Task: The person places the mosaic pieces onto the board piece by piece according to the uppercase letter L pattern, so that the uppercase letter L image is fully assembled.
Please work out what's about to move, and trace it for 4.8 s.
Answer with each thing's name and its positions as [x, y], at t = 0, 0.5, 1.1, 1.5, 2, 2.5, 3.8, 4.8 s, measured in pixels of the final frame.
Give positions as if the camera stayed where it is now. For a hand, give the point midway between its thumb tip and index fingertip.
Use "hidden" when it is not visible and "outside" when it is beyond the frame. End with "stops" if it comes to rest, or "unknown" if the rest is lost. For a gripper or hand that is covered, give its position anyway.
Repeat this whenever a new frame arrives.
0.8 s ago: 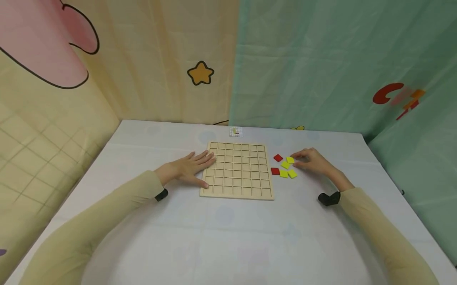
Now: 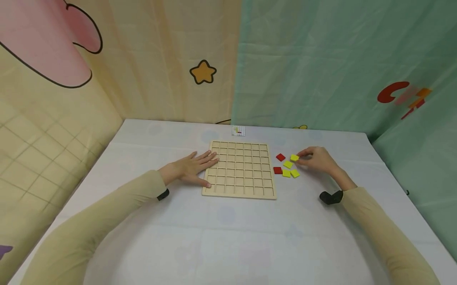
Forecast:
yellow square tile: [294, 158] [280, 152] [250, 150] [236, 149] [231, 150] stops
right hand: [296, 159] [281, 154] [251, 152] [237, 150] [232, 151] [234, 149] [291, 160] [295, 174]

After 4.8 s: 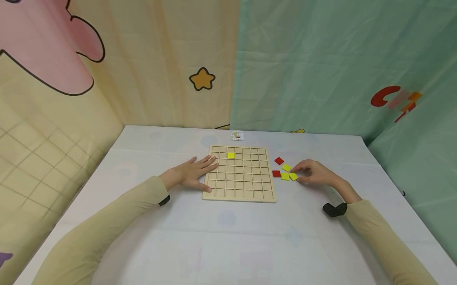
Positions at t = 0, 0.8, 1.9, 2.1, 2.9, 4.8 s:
yellow square tile: [293, 177] [289, 170] [244, 162] [238, 161] [230, 161] [230, 162]
right hand: [293, 177] [290, 172] [244, 164] [238, 162] [229, 162] [286, 165]

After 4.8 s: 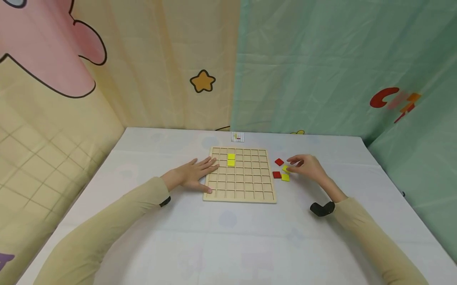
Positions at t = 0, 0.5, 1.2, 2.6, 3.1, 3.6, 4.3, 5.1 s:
yellow square tile: [286, 169] [287, 168] [287, 166] [238, 166] [231, 169] stops
right hand: [287, 166] [288, 171] [287, 168] [237, 168] [231, 170] [234, 168] [267, 163] [286, 178]

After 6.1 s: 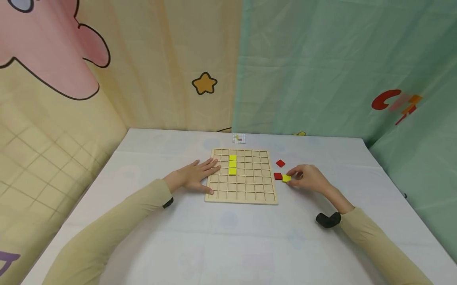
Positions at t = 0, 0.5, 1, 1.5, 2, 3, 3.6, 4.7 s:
yellow square tile: [286, 178] [278, 173] [256, 169] [237, 175] [233, 177] stops
right hand: [288, 181] [279, 176] [257, 171] [237, 177] [231, 179] [262, 171] [279, 177] [275, 174]

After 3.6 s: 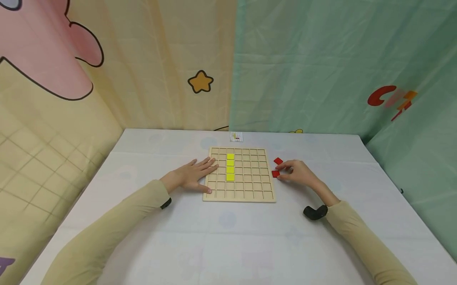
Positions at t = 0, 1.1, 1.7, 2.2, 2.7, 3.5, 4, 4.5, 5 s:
red square tile: [276, 173] [272, 170] [250, 172] [241, 176] stops
right hand: [277, 175] [273, 172] [250, 174] [241, 177] [238, 178] [268, 169] [284, 161] [280, 161] [280, 162]

